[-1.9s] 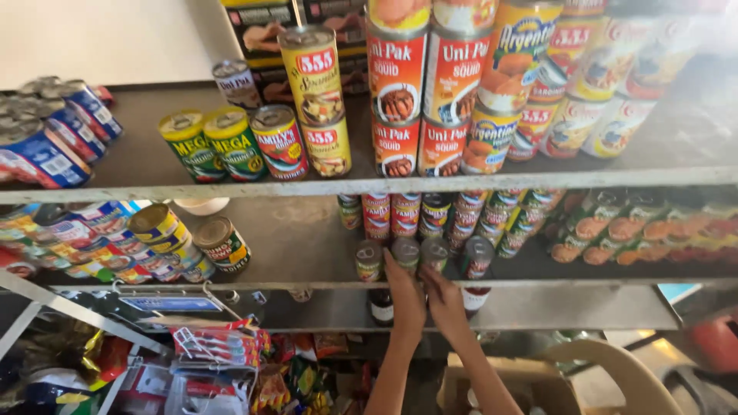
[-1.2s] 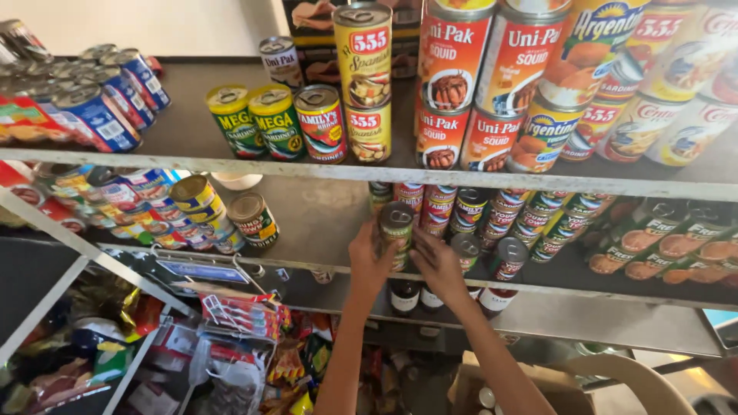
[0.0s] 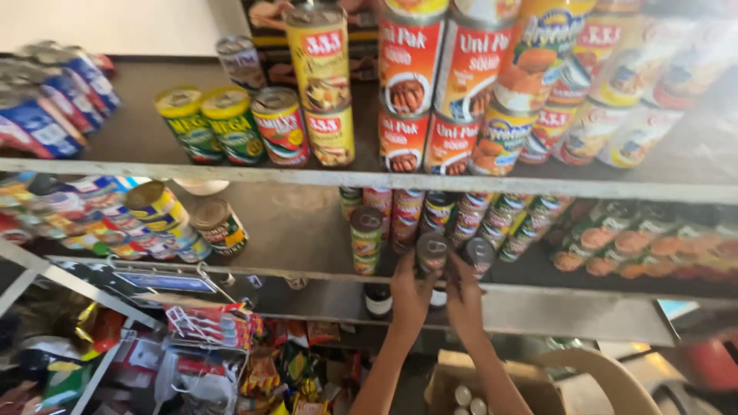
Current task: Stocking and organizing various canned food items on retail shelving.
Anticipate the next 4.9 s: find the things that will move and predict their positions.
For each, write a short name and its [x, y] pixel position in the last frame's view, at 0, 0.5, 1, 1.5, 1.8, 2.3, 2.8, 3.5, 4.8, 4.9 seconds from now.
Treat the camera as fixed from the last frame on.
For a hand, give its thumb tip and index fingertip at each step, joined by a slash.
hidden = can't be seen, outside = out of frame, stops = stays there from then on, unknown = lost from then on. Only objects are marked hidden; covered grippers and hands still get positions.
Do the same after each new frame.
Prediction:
green sardine can: [366, 262] [366, 262] [366, 262] [352, 251] [354, 262] [325, 252] [324, 248] [330, 239] hidden hidden
green Fresca sardine can: [366, 233] [366, 233] [366, 233] [355, 230] [360, 233] [325, 223] [326, 222] [332, 218] hidden hidden
green 555 sardine can: [431, 254] [389, 221] [362, 208] [361, 199] [370, 194] [325, 181] [327, 181] [334, 188] hidden hidden
left hand: [436, 271]/[418, 250] [390, 236]/[371, 213] [350, 217]/[343, 192] [355, 248]/[339, 218] [352, 267]/[337, 237] [327, 256]/[314, 235] [329, 252]/[312, 230] [335, 248]/[312, 234] outside outside
right hand: [450, 281]/[452, 253] [417, 246]/[414, 213] [386, 244]/[376, 207] [366, 267]/[372, 234] [369, 280]/[374, 248] [333, 278]/[335, 248] [331, 275]/[335, 248] [365, 278]/[361, 261] outside outside

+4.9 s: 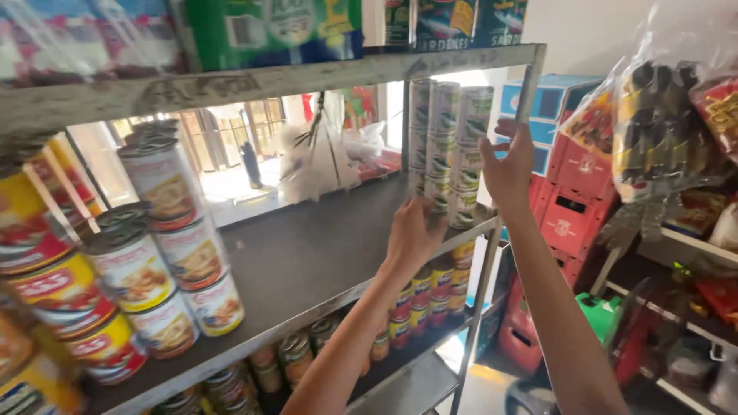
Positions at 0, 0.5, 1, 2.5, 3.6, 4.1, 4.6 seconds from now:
stack of white-green Young's Town cans: [470, 156] [468, 140] [451, 154] outside outside outside outside
left hand: [442, 221]/[430, 212] [474, 199]/[451, 184] [421, 220]/[396, 192] outside outside outside outside
right hand: [482, 142]/[497, 129] [454, 131]/[471, 122] [447, 147]/[463, 139] outside outside outside outside

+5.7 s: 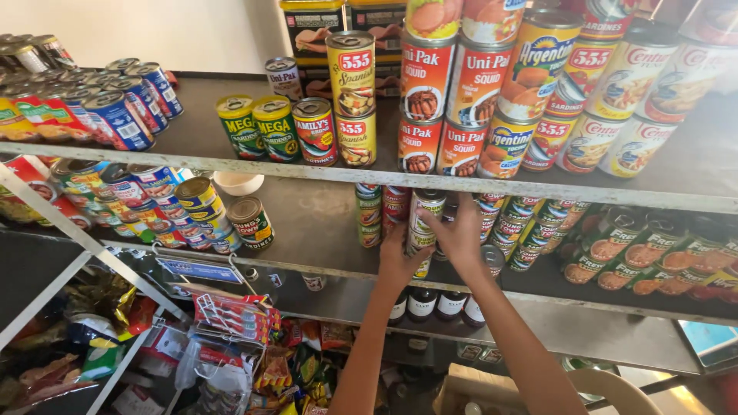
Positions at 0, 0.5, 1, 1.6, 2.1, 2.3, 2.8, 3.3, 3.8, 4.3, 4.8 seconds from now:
stack of white-green Young's Town cans: [423, 231] [416, 223] [401, 223] [356, 222] [337, 200] [335, 195] [333, 188] [347, 180] [343, 185] [345, 197] [345, 197]
left hand: [434, 248]/[411, 219] [423, 261]/[403, 237] [402, 267]/[386, 245] [366, 261]/[352, 243] [348, 232]/[332, 214] [341, 230]/[329, 210] [331, 210]/[332, 199] [349, 192]/[348, 185] [339, 192]/[346, 201] [339, 246]/[336, 235] [524, 259]/[531, 237]
right hand: [417, 210]/[443, 186] [416, 247]/[429, 221] [400, 257]/[410, 235] [364, 254]/[371, 230] [343, 248]/[351, 229] [341, 238]/[348, 226] [329, 224]/[336, 213] [331, 206]/[336, 195] [331, 204]/[341, 192] [336, 250]/[335, 244] [607, 257]/[593, 237]

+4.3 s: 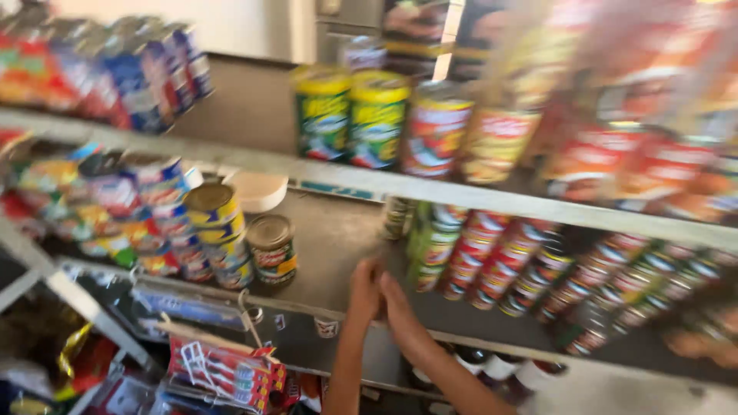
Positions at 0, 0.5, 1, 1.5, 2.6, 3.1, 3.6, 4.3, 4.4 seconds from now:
stack of white-green Young's Town cans: hidden hidden outside outside outside [683, 276] [580, 276] [570, 276] [584, 275]
left hand: [381, 274]/[378, 261] outside outside outside outside [609, 330]/[593, 284] [506, 304]/[492, 268] [529, 290]/[495, 248] [544, 274]/[517, 233]
right hand: [389, 281]/[380, 273] outside outside outside outside [651, 290]/[689, 252] [565, 282]/[600, 266] [523, 293]/[564, 276] [533, 292]/[569, 267]

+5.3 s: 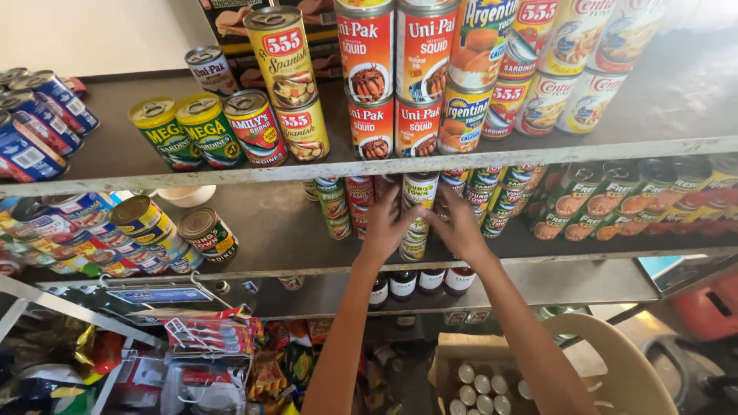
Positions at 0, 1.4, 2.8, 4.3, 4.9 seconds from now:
stack of white-green Young's Town cans: [416, 214] [316, 222] [301, 201] [304, 194] [314, 196]
left hand: [425, 210]/[409, 181] [336, 257]/[316, 237] [314, 238]/[294, 225] [319, 216]/[297, 197] [381, 251]/[381, 236]
right hand: [421, 211]/[429, 182] [310, 227]/[322, 203] [323, 251]/[323, 235] [304, 235]/[313, 218] [466, 265]/[457, 251]

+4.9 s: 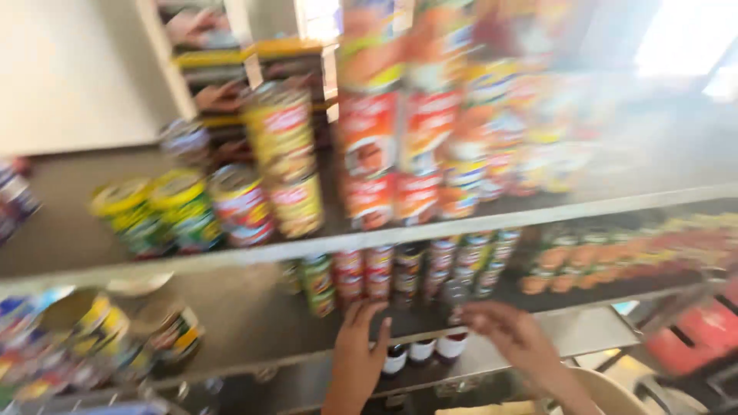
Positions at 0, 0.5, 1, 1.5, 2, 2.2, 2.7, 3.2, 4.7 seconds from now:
stack of white-green Young's Town cans: hidden hidden outside outside outside outside [540, 244] [431, 271] [420, 257]
left hand: [385, 320]/[384, 303] [734, 201]/[734, 194] outside outside outside outside [506, 305]/[476, 272] [406, 293]/[392, 269] [432, 254]/[408, 225]
right hand: [476, 330]/[463, 314] outside outside outside outside outside [523, 257]/[542, 228] [414, 282]/[443, 248] [406, 287]/[428, 262]

